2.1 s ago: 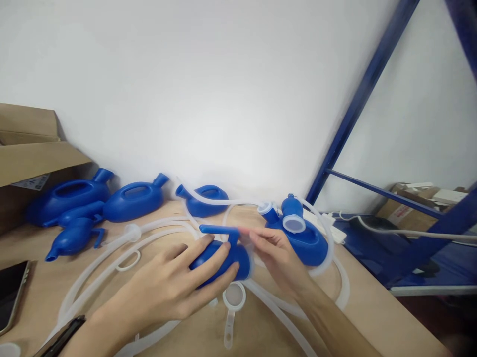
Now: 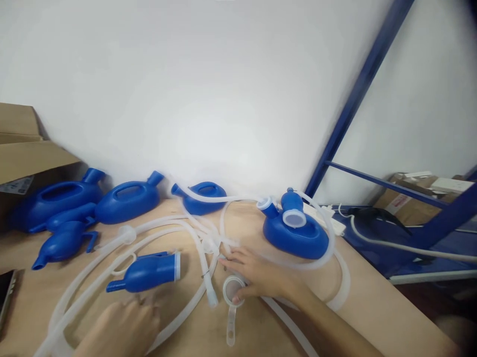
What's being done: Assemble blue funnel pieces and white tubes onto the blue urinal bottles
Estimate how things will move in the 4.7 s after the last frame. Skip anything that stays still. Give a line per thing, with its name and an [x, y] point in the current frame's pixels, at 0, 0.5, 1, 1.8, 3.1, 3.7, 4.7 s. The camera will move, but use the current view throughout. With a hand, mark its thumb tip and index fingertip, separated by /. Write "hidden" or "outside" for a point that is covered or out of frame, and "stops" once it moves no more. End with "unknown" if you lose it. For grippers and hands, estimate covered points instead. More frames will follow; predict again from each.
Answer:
blue urinal bottle: [203, 198] [199, 200] [200, 201] [213, 221] [236, 239] stops
white plastic ring: hidden hidden [165, 263] [178, 209] [207, 211] [209, 214] [210, 215]
right hand: [230, 304]/[218, 262] [211, 204]/[208, 190] [197, 195]/[203, 183] [218, 201]/[216, 202] [246, 224]/[239, 216] [255, 203]/[247, 226] [245, 215]/[240, 207]

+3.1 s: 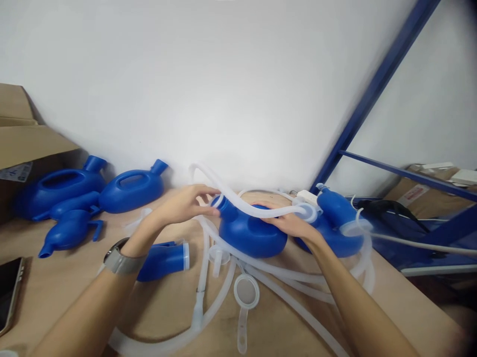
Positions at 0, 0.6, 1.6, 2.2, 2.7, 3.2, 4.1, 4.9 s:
blue urinal bottle: [251, 230] [251, 232] [250, 231] [251, 233] [251, 234] [252, 237] stops
white plastic ring: [217, 200] [219, 203] [220, 205] [220, 209] [222, 212] hidden hidden hidden
left hand: [223, 211]/[221, 200] [224, 211]/[228, 195] [224, 214]/[225, 196] [221, 218]/[227, 201] [220, 221]/[230, 205] unknown
right hand: [258, 215]/[249, 207] [267, 193]/[258, 217] [256, 205]/[250, 196] [241, 221]/[245, 203] [243, 222]/[246, 203] [246, 228]/[245, 198] [246, 230]/[245, 203] [246, 232]/[243, 201]

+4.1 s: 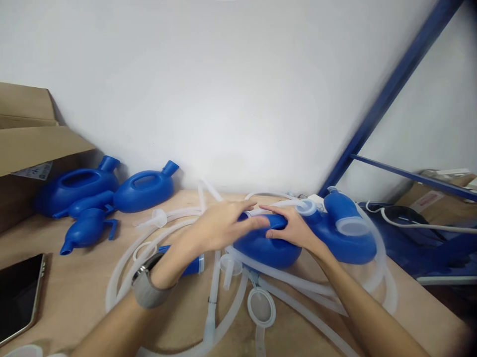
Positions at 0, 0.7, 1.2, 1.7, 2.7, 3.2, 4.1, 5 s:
blue urinal bottle: [267, 242] [269, 243] [268, 239] [272, 230] [272, 233] [273, 234] [317, 247] [308, 249]
white plastic ring: hidden hidden [242, 218] [246, 203] [246, 203] [246, 203] [269, 195] [259, 206]
white round lid with strap: [261, 309] [261, 309] [261, 309] [261, 309] [251, 322] [259, 304] [259, 304] [279, 313]
white plastic ring: [261, 306] [261, 306] [261, 306] [261, 306] [265, 308] [233, 266] hidden [220, 246]
left hand: [267, 222]/[263, 210] [271, 237]/[279, 212] [241, 241]/[230, 236] [255, 331]/[249, 308] [250, 319]/[247, 315] [224, 277]/[228, 276] [236, 265]/[233, 257] [272, 334]/[294, 308]
right hand: [260, 233]/[258, 205] [260, 235]/[256, 203] [262, 228]/[259, 203] [268, 214]/[267, 197] [264, 216]/[264, 198] [264, 217]/[263, 198] [296, 213]/[296, 201] [285, 220]/[281, 208]

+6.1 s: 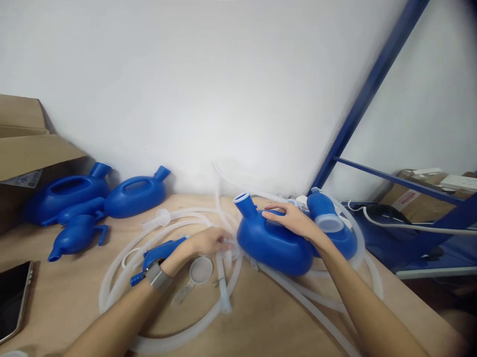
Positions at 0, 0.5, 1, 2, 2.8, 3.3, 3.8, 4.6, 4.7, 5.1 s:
blue urinal bottle: [274, 242] [271, 248] [272, 253] [288, 255] [288, 254] [283, 258] [282, 261] [281, 256] [280, 256] [282, 260]
white plastic ring: [241, 197] [235, 204] [229, 208] hidden hidden hidden hidden hidden hidden hidden
white tube with cap and connector: [204, 320] [211, 316] [214, 314] [213, 308] [210, 310] [211, 309] [215, 309] [220, 301] [223, 302] [228, 299]
left hand: [236, 246]/[232, 248] [215, 191]/[215, 189] [219, 193]/[214, 184] [239, 219]/[243, 212] [240, 227]/[247, 209] [238, 235]/[245, 215] unknown
right hand: [261, 212]/[260, 210] [257, 220]/[251, 214] [256, 224]/[249, 220] [268, 232]/[262, 217] [269, 235]/[263, 223] [268, 236]/[262, 228] [267, 238]/[262, 233] [264, 234]/[257, 226] [265, 233]/[258, 226] [261, 237]/[257, 231]

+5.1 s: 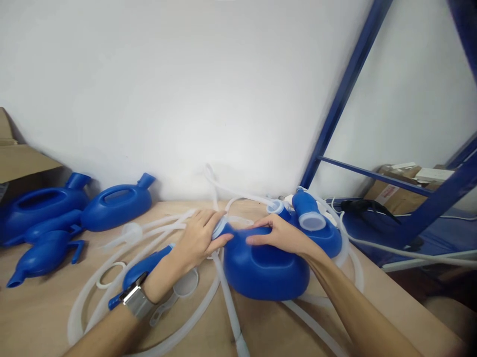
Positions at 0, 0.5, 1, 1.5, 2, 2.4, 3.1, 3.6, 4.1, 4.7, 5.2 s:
white tube with cap and connector: [197, 315] [201, 307] [198, 304] stops
left hand: [230, 232]/[226, 214] [221, 222]/[214, 227] [223, 225]/[212, 230] [232, 236]/[226, 216] [218, 196]/[228, 215] [211, 207]/[229, 219] [227, 224]/[229, 237] [230, 228]/[229, 232] [223, 234]/[225, 237] [225, 235]/[229, 240] [227, 233]/[229, 232]
right hand: [243, 241]/[241, 235] [240, 245]/[240, 239] [239, 256]/[244, 233] [243, 255]/[243, 237] [239, 257]/[239, 239] [239, 262]/[239, 237] [238, 260]/[235, 232] [241, 251]/[228, 231] [245, 250]/[226, 243] [244, 252]/[228, 244] [243, 252]/[226, 247]

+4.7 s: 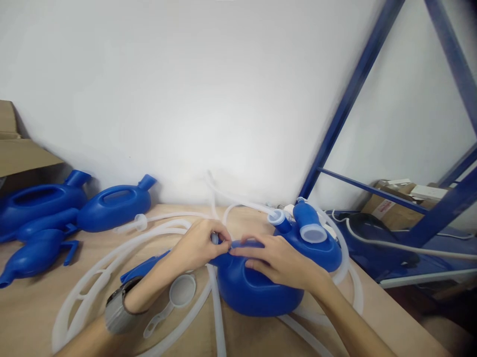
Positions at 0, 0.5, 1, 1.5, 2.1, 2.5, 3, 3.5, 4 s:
blue funnel piece with white cap: [142, 270] [142, 270] [142, 270] [142, 270] [146, 281] [147, 277] [187, 221] [163, 224] [162, 246]
blue urinal bottle: [259, 279] [260, 278] [260, 280] [259, 278] [259, 240] [249, 239] [249, 242] stops
white tube with cap and connector: [192, 315] [192, 316] [192, 317] [189, 321] [194, 329] stops
left hand: [227, 243]/[231, 248] [229, 241]/[231, 240] [220, 236]/[232, 219] [218, 232]/[231, 208] [161, 270]/[163, 245] [169, 274]/[181, 251] [191, 219]/[177, 201] [173, 207]/[172, 193] [172, 231]/[168, 220]
right hand: [246, 262]/[229, 253] [245, 262]/[228, 256] [242, 264]/[228, 257] [241, 262]/[228, 247] [254, 219]/[249, 208] [240, 220]/[237, 210] [236, 230]/[232, 213] [243, 223]/[238, 210] [244, 220]/[240, 208]

